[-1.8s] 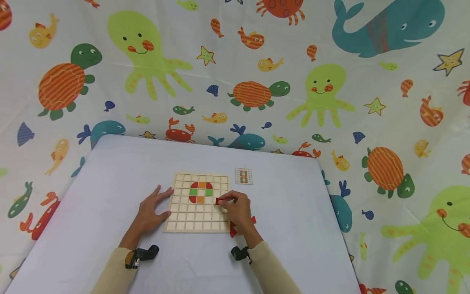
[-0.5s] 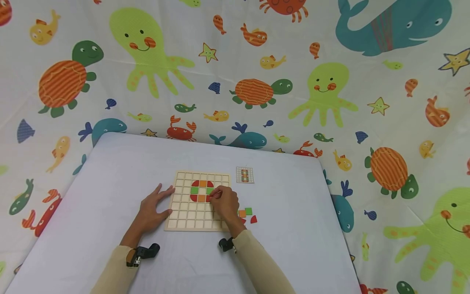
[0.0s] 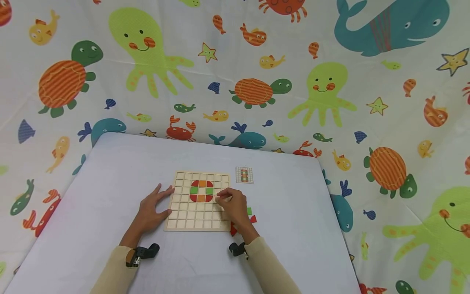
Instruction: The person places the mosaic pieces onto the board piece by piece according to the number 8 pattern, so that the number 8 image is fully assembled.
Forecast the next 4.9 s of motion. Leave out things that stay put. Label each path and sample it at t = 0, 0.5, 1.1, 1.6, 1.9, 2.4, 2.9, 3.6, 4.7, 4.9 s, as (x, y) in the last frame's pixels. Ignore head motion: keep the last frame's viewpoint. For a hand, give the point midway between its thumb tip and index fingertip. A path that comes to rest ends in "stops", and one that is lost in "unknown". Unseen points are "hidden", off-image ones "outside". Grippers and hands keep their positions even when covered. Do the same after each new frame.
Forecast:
red quarter-circle tile: (253, 219) (253, 219) (252, 219) (249, 218) (244, 215) (218, 211) (199, 207) (191, 206) stops
right hand: (212, 198) (240, 201) (250, 217) (249, 218) (244, 214) (217, 210) (197, 206) (188, 204) (209, 200) (222, 203)

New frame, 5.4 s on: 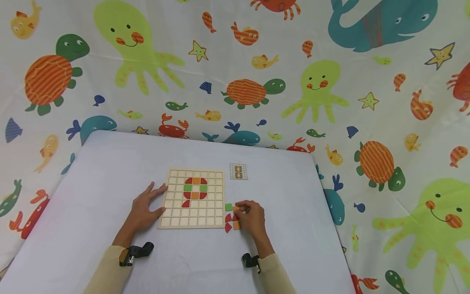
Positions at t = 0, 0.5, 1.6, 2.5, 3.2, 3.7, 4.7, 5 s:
orange square tile: (236, 209) (235, 210) (202, 203) (193, 204) stops
right hand: (231, 210) (230, 210) (199, 201) (190, 203) (215, 200) (231, 212) (232, 219) (229, 216)

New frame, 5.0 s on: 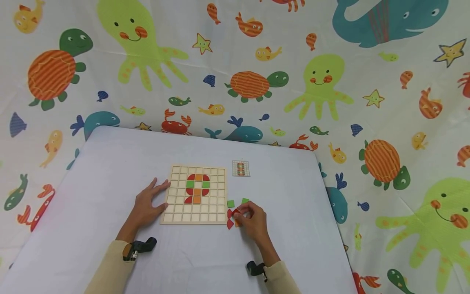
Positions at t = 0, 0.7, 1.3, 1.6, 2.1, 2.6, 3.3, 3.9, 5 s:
red quarter-circle tile: (234, 213) (218, 211) (218, 210) (220, 211) (221, 214) (222, 209) (215, 201) (205, 198) (205, 200)
right hand: (231, 212) (215, 209) (214, 206) (216, 209) (217, 215) (215, 210) (209, 200) (201, 198) (226, 195)

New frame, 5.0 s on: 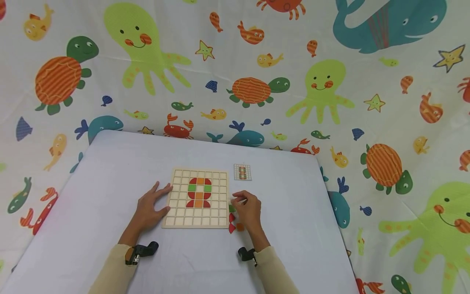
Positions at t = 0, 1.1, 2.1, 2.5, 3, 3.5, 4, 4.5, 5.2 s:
green square tile: hidden (237, 202) (202, 209) (200, 210) (191, 212) stops
right hand: (228, 199) (234, 204) (197, 210) (196, 211) (187, 214) (183, 214) (183, 214) (187, 213) (229, 207)

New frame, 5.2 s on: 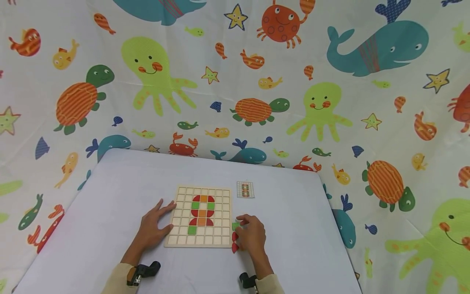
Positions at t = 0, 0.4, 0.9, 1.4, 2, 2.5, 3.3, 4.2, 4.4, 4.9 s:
green square tile: (235, 226) (236, 226) (235, 226) (227, 223) (209, 230) stops
right hand: (233, 225) (232, 228) (231, 229) (223, 224) (205, 230) (205, 230) (211, 228) (231, 235) (232, 234) (234, 235)

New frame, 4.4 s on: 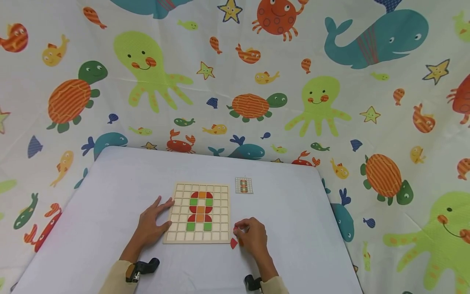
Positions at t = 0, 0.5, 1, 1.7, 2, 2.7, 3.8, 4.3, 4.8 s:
red quarter-circle tile: (236, 228) (238, 228) (239, 226) (222, 226) (208, 230) (189, 235) stops
right hand: (231, 230) (233, 231) (234, 229) (217, 229) (203, 232) (182, 237) (190, 234) (219, 234) (238, 245)

